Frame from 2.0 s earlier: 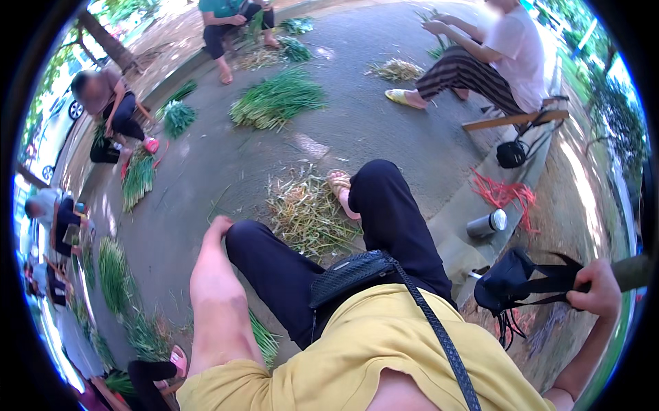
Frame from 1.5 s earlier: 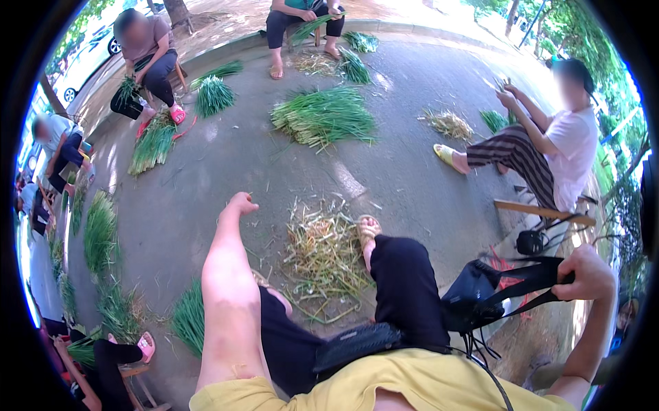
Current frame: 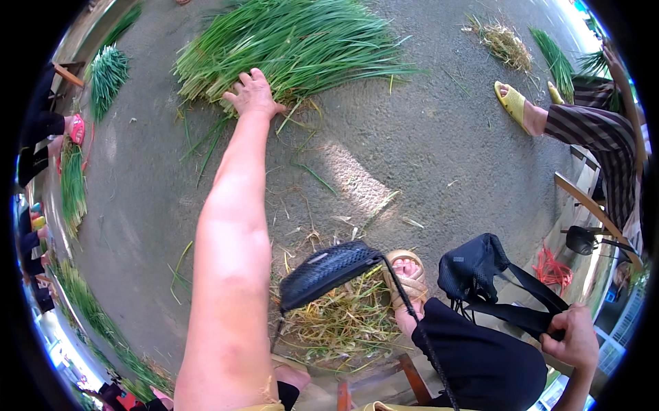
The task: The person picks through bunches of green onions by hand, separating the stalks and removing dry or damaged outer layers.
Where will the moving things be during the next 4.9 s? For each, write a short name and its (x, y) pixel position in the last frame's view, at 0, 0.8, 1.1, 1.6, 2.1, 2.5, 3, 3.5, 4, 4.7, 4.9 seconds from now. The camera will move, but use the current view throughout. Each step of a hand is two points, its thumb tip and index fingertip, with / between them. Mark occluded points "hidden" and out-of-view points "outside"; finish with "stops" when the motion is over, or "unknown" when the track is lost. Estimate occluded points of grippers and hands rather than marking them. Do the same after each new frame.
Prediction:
black pouch with strap and cables: (472, 268) (493, 315) (512, 342) (539, 398) outside outside outside outside (472, 406) (469, 407) (466, 405)
large bunch of green onions: (263, 82) (322, 253) (305, 278) (330, 319) (313, 333) stops
left hand: (281, 104)/(254, 74) (279, 300)/(266, 283) (296, 326)/(277, 309) (285, 341)/(264, 323) (284, 337)/(270, 321) (301, 352)/(289, 333) (299, 355)/(292, 337) (302, 348)/(295, 330) (308, 360)/(301, 342) (317, 369)/(311, 352) (326, 374)/(321, 356)
right hand: (545, 343)/(552, 339) (551, 374)/(560, 370) (547, 400)/(554, 396) unknown

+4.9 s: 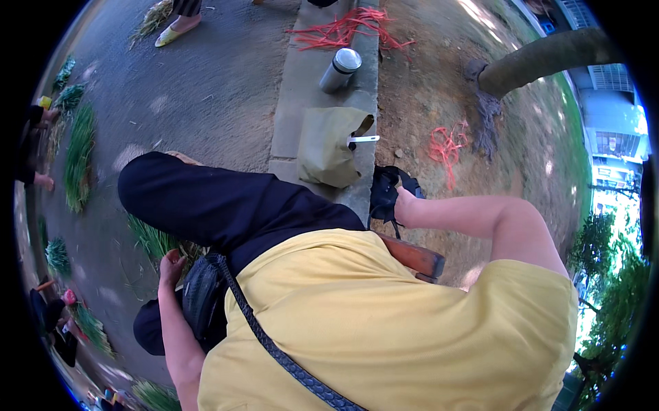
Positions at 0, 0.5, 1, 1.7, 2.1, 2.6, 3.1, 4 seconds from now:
black pouch with strap and cables: (386, 192) (384, 174) hidden hidden hidden hidden hidden hidden
left hand: (184, 259)/(177, 250) (196, 255)/(188, 247) (205, 262)/(196, 251) (214, 263)/(210, 259) (151, 304)/(144, 297) (153, 371)/(142, 358) (165, 360)/(154, 345) (176, 370)/(164, 346)
right hand: (412, 225)/(406, 215) (393, 211)/(392, 205) (396, 190)/(389, 185) (153, 173)/(158, 151) (144, 231)/(143, 223) (149, 243)/(145, 232) (151, 245)/(147, 234) (153, 250)/(150, 241)

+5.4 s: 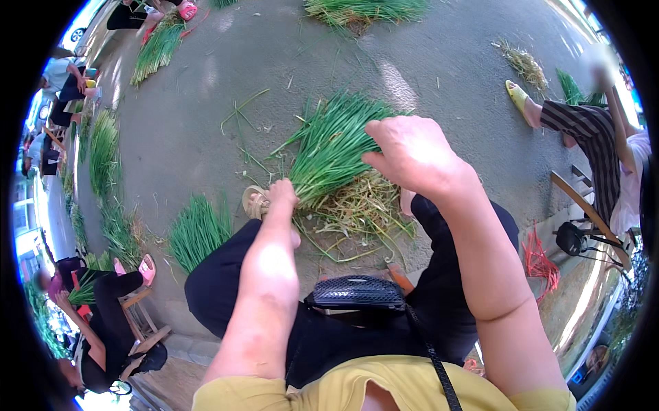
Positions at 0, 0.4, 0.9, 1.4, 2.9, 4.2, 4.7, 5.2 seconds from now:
large bunch of green onions: (335, 146) (330, 144) (329, 145) (324, 153) (332, 228) stops
small bunch of green onions: hidden hidden hidden hidden (325, 142) (262, 100) (214, 115) (210, 101)
left hand: (292, 200)/(282, 184) (302, 193)/(293, 176) (310, 194)/(303, 178) (314, 187)/(308, 183) (325, 184)/(326, 169) (260, 167)/(275, 164) (241, 174)/(248, 156) (247, 155)/(239, 133)
right hand: (370, 157)/(381, 149) (373, 147)/(386, 132) (368, 151)/(381, 138) (359, 151)/(367, 133) (336, 173)/(356, 180) (328, 132)/(306, 147) (348, 157)/(347, 165) (308, 141)/(296, 169)

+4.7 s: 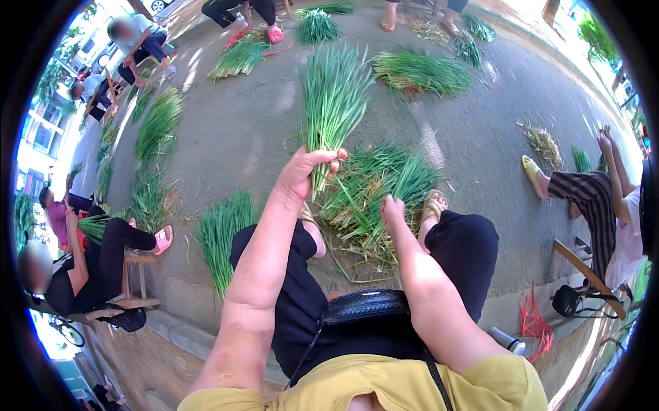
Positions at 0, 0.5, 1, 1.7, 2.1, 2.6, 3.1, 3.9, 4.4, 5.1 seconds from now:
small bunch of green onions: (331, 111) (325, 103) (407, 133) (448, 119) (438, 113) (419, 104) (428, 104) (397, 102) (353, 80) (304, 65)
left hand: (333, 153)/(340, 146) (337, 146)/(334, 133) (360, 161)/(372, 135) (372, 114)/(374, 103) (399, 159)/(398, 156) (381, 125)/(391, 132) (394, 138)/(397, 136) (373, 128)/(378, 135) (327, 112)/(335, 121) (291, 106)/(299, 114)
right hand: (387, 192)/(384, 199) (370, 159)/(350, 182) (394, 135)/(380, 147) (440, 109)/(436, 111) (432, 109)/(423, 114) (409, 131)/(411, 114) (402, 130)/(409, 116) (407, 129)/(405, 126) (412, 138)/(417, 139) (384, 173)/(410, 164)

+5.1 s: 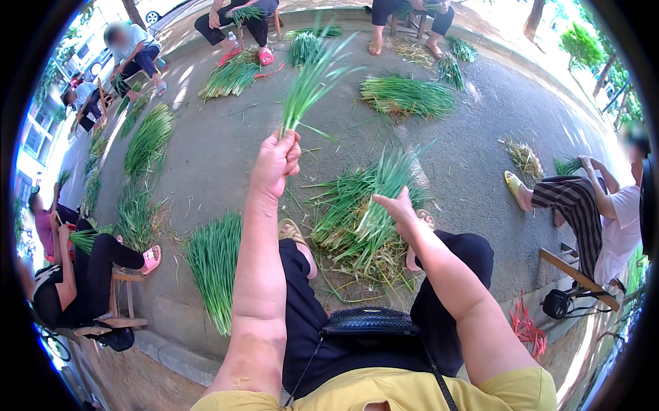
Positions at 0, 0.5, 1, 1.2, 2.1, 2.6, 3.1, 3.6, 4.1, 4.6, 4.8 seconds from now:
small bunch of green onions: (305, 90) (412, 158) (465, 195) (476, 205) (446, 209) (449, 205) (456, 193) (436, 200) (451, 195) (457, 199) (457, 197)
left hand: (291, 130)/(298, 138) (377, 190)/(377, 179) (382, 241)/(351, 200) (350, 240)/(349, 238) (371, 223)/(373, 217) (326, 183)/(323, 183) (386, 230)/(367, 197) (376, 200)/(382, 203) (315, 186)/(320, 197) (387, 202)/(375, 183) (397, 202)/(383, 188)
right hand: (375, 195)/(398, 185) (425, 150)/(404, 148) (484, 172)/(473, 184) (484, 185)/(475, 202) (410, 211)/(402, 207) (449, 190)/(440, 184) (466, 182)/(459, 176) (427, 189)/(421, 183) (450, 184)/(447, 175) stops

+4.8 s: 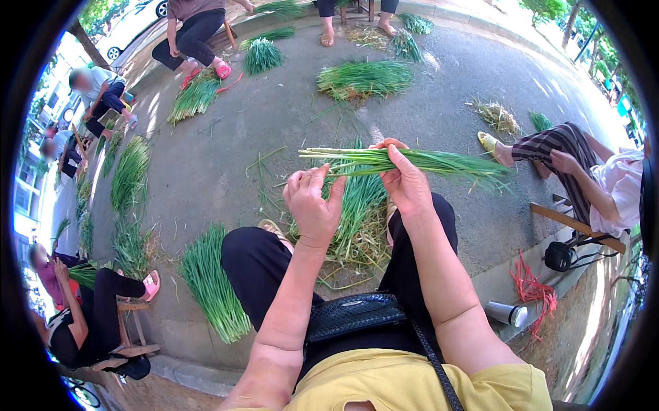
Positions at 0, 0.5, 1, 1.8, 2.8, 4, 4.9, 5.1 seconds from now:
small bunch of green onions: (402, 160) (402, 160) (415, 155) (410, 157) (405, 157) (398, 164) (396, 170) (392, 167)
left hand: (342, 178)/(326, 167) (341, 171)/(342, 172) (289, 178)/(292, 184) (348, 172)/(352, 169) (345, 194)/(343, 186) (306, 183)/(295, 169) (309, 181)/(302, 176) (291, 178)/(285, 182)
right hand: (393, 149)/(388, 142) (391, 149)/(385, 142) (414, 143)/(407, 135) (410, 146)/(405, 137) (395, 147)/(388, 140) (378, 160)/(377, 150) (372, 173)/(376, 167) (375, 167)/(374, 157)

